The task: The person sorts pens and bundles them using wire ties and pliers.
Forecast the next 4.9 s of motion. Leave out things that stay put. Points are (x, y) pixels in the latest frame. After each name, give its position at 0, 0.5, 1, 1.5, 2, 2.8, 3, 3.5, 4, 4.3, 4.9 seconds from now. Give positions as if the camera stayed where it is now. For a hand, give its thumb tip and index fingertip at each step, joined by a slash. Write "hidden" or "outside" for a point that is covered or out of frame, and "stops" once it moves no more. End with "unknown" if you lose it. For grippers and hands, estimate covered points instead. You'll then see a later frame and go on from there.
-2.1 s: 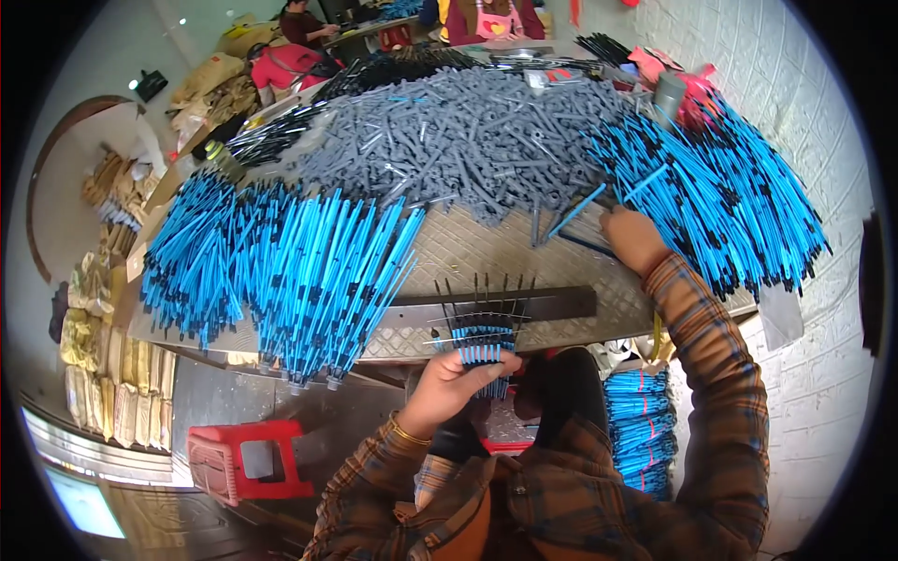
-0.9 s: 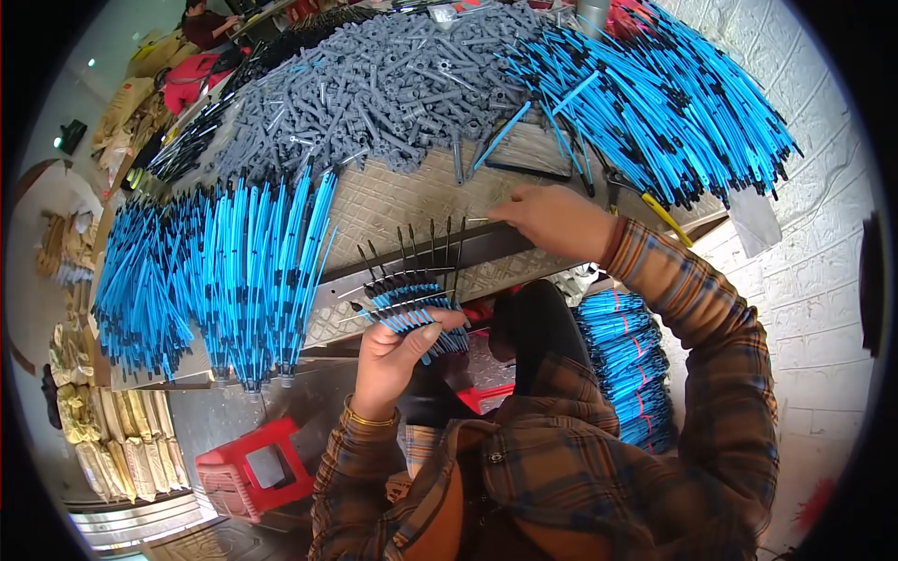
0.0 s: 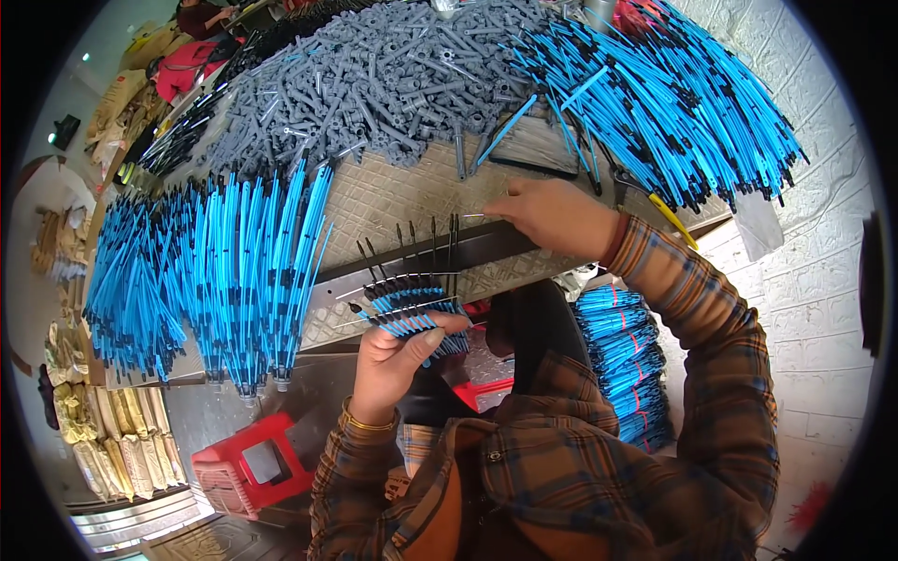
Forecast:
bundle of blue and black ribs: (420, 312) (419, 309) (412, 311) (393, 312) (381, 313) (359, 319) (348, 347) (373, 381) (458, 484) (466, 488) (477, 449)
thin metal wire: (470, 215) (458, 215) (424, 220) (399, 229) (377, 233) (350, 247) (352, 266) (362, 326) (406, 464) (429, 517) (477, 435)
right hand: (519, 217)/(493, 213) (504, 219)/(479, 213) (471, 217)/(448, 215) (441, 227)/(421, 221) (416, 228)/(400, 224) (359, 244)/(347, 241) (338, 259)/(344, 253) (417, 303)/(381, 293) (497, 433)/(481, 429) (507, 471)/(482, 458) (473, 481)/(455, 444)

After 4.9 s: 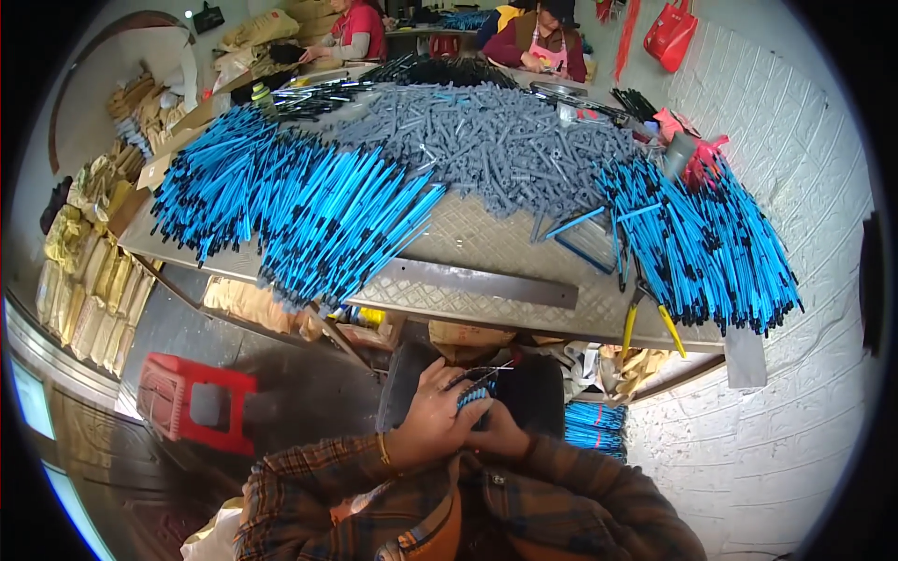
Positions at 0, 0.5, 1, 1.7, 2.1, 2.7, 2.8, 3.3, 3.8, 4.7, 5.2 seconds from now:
bundle of blue and black ribs: (474, 397) (460, 358) (459, 353) (497, 355) (512, 347) (492, 373) (485, 375) (477, 351) (483, 385) (454, 367) (455, 363)
thin metal wire: (488, 369) (463, 315) (457, 298) hidden hidden hidden hidden (472, 307) (464, 310) (449, 314) (450, 313)
grey plastic notched cap: hidden hidden hidden hidden hidden (515, 222) (497, 247) (483, 224) (501, 236) (420, 308) (425, 305)
left hand: (486, 410)/(486, 394) (469, 350)/(477, 333) (431, 309)/(425, 301) (481, 237)/(479, 237) (520, 193)/(515, 184) (515, 236)/(512, 227) (503, 234)/(500, 226) (475, 213)/(472, 206) (510, 240)/(506, 229) (409, 294)/(422, 288) (416, 291)/(429, 285)
right hand: (451, 436)/(450, 399) (446, 369)/(446, 365) (446, 348)/(442, 350) (485, 350)/(478, 353) (503, 349)/(494, 350) (479, 374)/(473, 373) (472, 377)/(466, 375) (464, 349)/(457, 354) (469, 381)/(461, 383) (441, 365)/(437, 366) (443, 364)/(440, 364)

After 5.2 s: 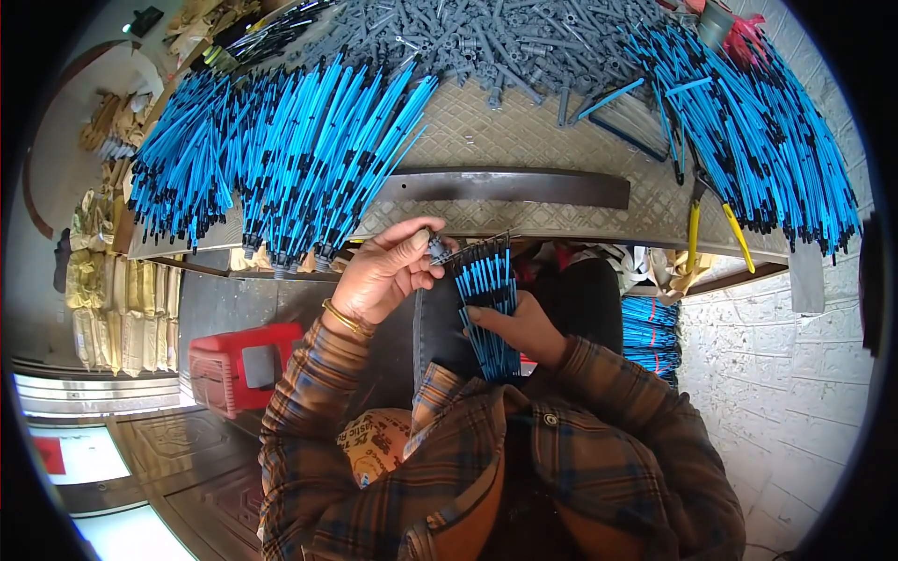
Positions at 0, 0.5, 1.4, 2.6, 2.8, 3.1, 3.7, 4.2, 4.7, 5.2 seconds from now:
bundle of blue and black ribs: (488, 309) (485, 306) (490, 300) (490, 297) (486, 288) (491, 314) (498, 322) (515, 321) stops
thin metal wire: (474, 245) (470, 246) (478, 239) (480, 244) (475, 233) (488, 253) (488, 259) (502, 257) stops
grey plastic notched cap: (436, 248) (437, 249) (441, 241) (449, 244) (445, 239) (459, 257) (460, 258) (472, 262) stops
left hand: (419, 236)/(438, 222) (428, 240)/(444, 221) (445, 265)/(443, 229) (455, 267)/(456, 228) (448, 261)/(451, 221) (459, 276)/(469, 243) (466, 292)/(473, 255) (481, 288)/(490, 252) (482, 291)/(498, 255) (496, 288)/(501, 258)
right hand: (473, 314)/(471, 311) (467, 316)/(466, 309) (473, 304)/(467, 308) (479, 295)/(467, 311) (477, 287)/(463, 307) (485, 311)/(466, 317) (484, 313)/(476, 328) (510, 315)/(499, 293) (512, 314)/(503, 297) (501, 319)/(503, 303)

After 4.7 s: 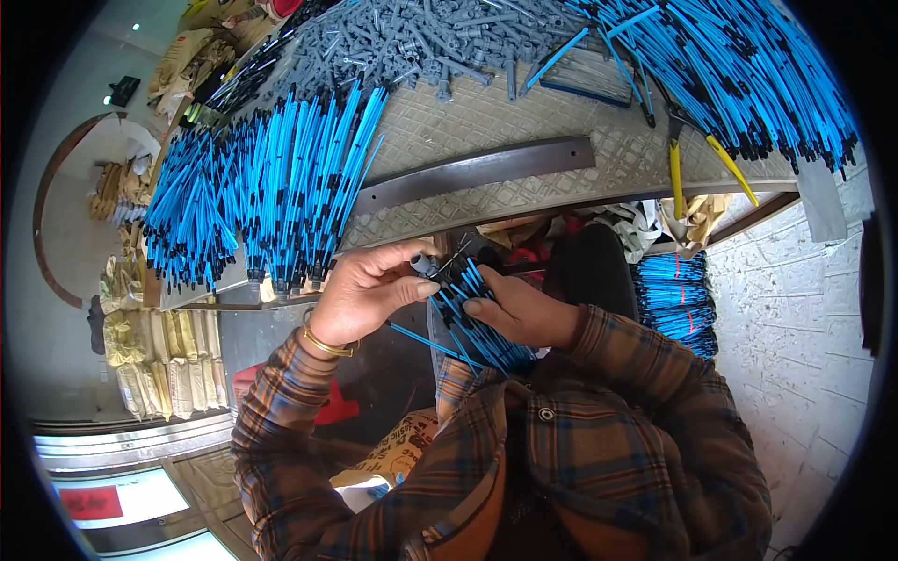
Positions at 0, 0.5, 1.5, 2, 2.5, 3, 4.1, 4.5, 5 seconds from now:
bundle of blue and black ribs: (474, 314) (472, 313) (492, 306) (482, 294) (491, 298) (492, 298) (481, 297) (488, 326) (490, 301)
grey plastic notched cap: (424, 265) (421, 265) (435, 255) (430, 252) (436, 251) (437, 252) (427, 244) (437, 273) (431, 255)
left hand: (431, 289)/(441, 253) (441, 284)/(440, 256) (450, 274)/(456, 249) (452, 264)/(456, 246) (455, 266)/(456, 246) (454, 266)/(459, 247) (443, 252)/(442, 234) (449, 286)/(453, 256) (446, 269)/(443, 223)
right hand: (468, 306)/(470, 289) (462, 312)/(471, 294) (474, 292)/(479, 289) (486, 296)/(488, 249) (496, 287)/(489, 251) (498, 285)/(491, 246) (492, 290)/(482, 246) (496, 311)/(489, 290) (488, 291)/(480, 279)

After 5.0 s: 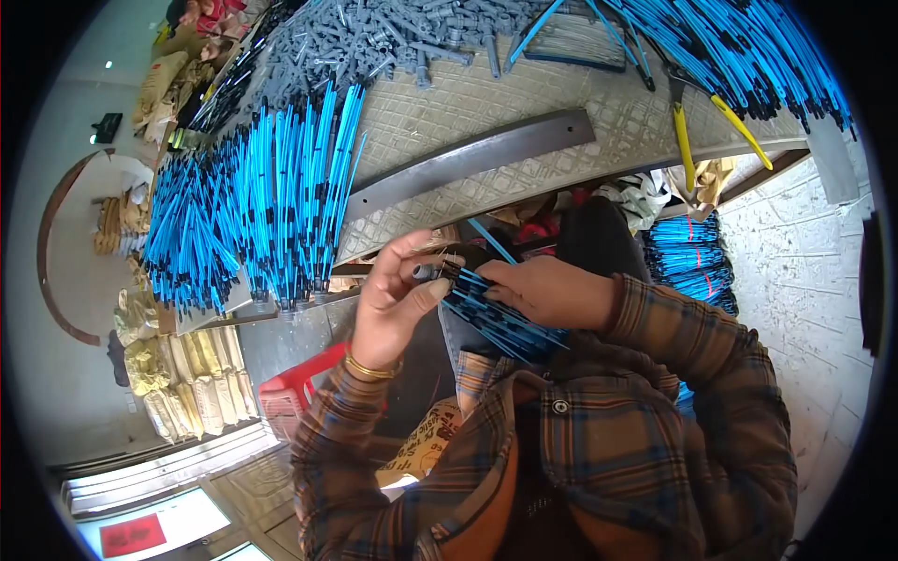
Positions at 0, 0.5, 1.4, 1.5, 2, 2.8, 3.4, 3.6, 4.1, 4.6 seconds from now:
bundle of blue and black ribs: (494, 311) (489, 320) (486, 305) (486, 305) (488, 304) (527, 358) (443, 382) (441, 391) (461, 370) (536, 387)
grey plastic notched cap: (425, 272) (426, 273) (413, 264) (411, 264) (410, 264) (446, 325) (344, 387) (347, 368) (343, 317) (487, 344)
yellow-handled pliers: (696, 105) (696, 105) (696, 105) (696, 105) (696, 105) (696, 105) (696, 105) (696, 105) (709, 118) (728, 188)
left hand: (443, 284)/(434, 235) (459, 281)/(455, 264) (435, 268)/(442, 251) (434, 267)/(441, 250) (423, 267)/(438, 248) (482, 301)/(467, 305) (368, 366)/(360, 372) (375, 354)/(362, 353) (396, 313)/(377, 309) (521, 343)/(507, 341)
right hand: (492, 299)/(482, 285) (495, 309)/(486, 277) (488, 295)/(485, 281) (486, 295)/(483, 282) (480, 293)/(478, 277) (520, 335)/(514, 319) (466, 352)/(453, 309) (480, 303)/(473, 284) (674, 156)/(691, 136) (760, 232)/(763, 218)

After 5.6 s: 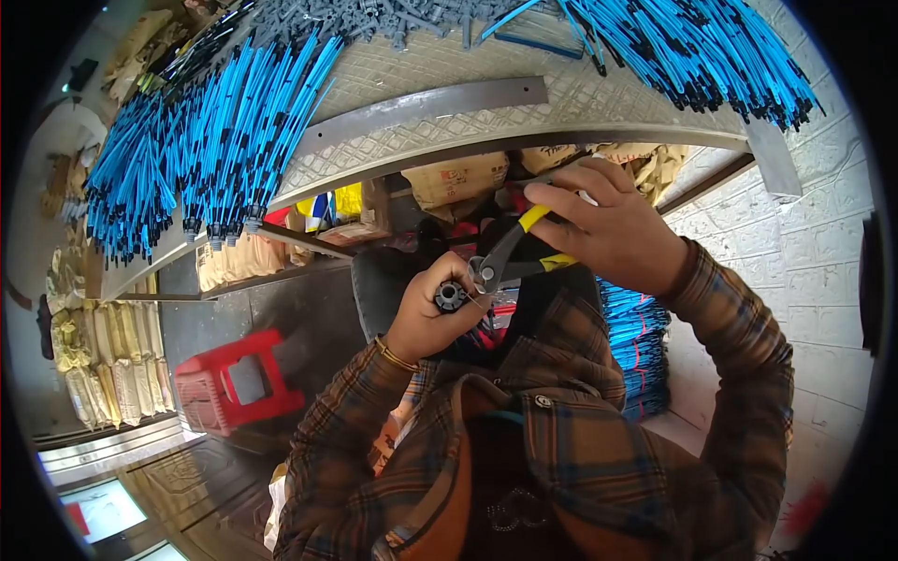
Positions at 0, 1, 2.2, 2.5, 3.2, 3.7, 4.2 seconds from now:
bundle of blue and black ribs: (463, 306) (470, 283) (456, 290) (457, 289) (464, 262) (463, 262) (475, 278)
grey plastic notched cap: (449, 296) (461, 276) (449, 290) (452, 287) (460, 258) (459, 258) (472, 276)
yellow-handled pliers: (522, 250) (541, 266) (529, 289) (535, 312) (536, 288) (532, 269) (544, 313)
left hand: (485, 303)/(469, 289) (488, 289)/(480, 270) (491, 327)/(481, 281) (484, 330)/(489, 276) (493, 305)/(493, 256) (496, 296)/(499, 246) (500, 319)/(509, 267)
right hand: (573, 245)/(550, 228) (581, 281)/(569, 263) (572, 333)/(540, 281) (577, 328)/(546, 319) (574, 306)/(552, 301) (566, 289)/(543, 253) (585, 327)/(553, 315)

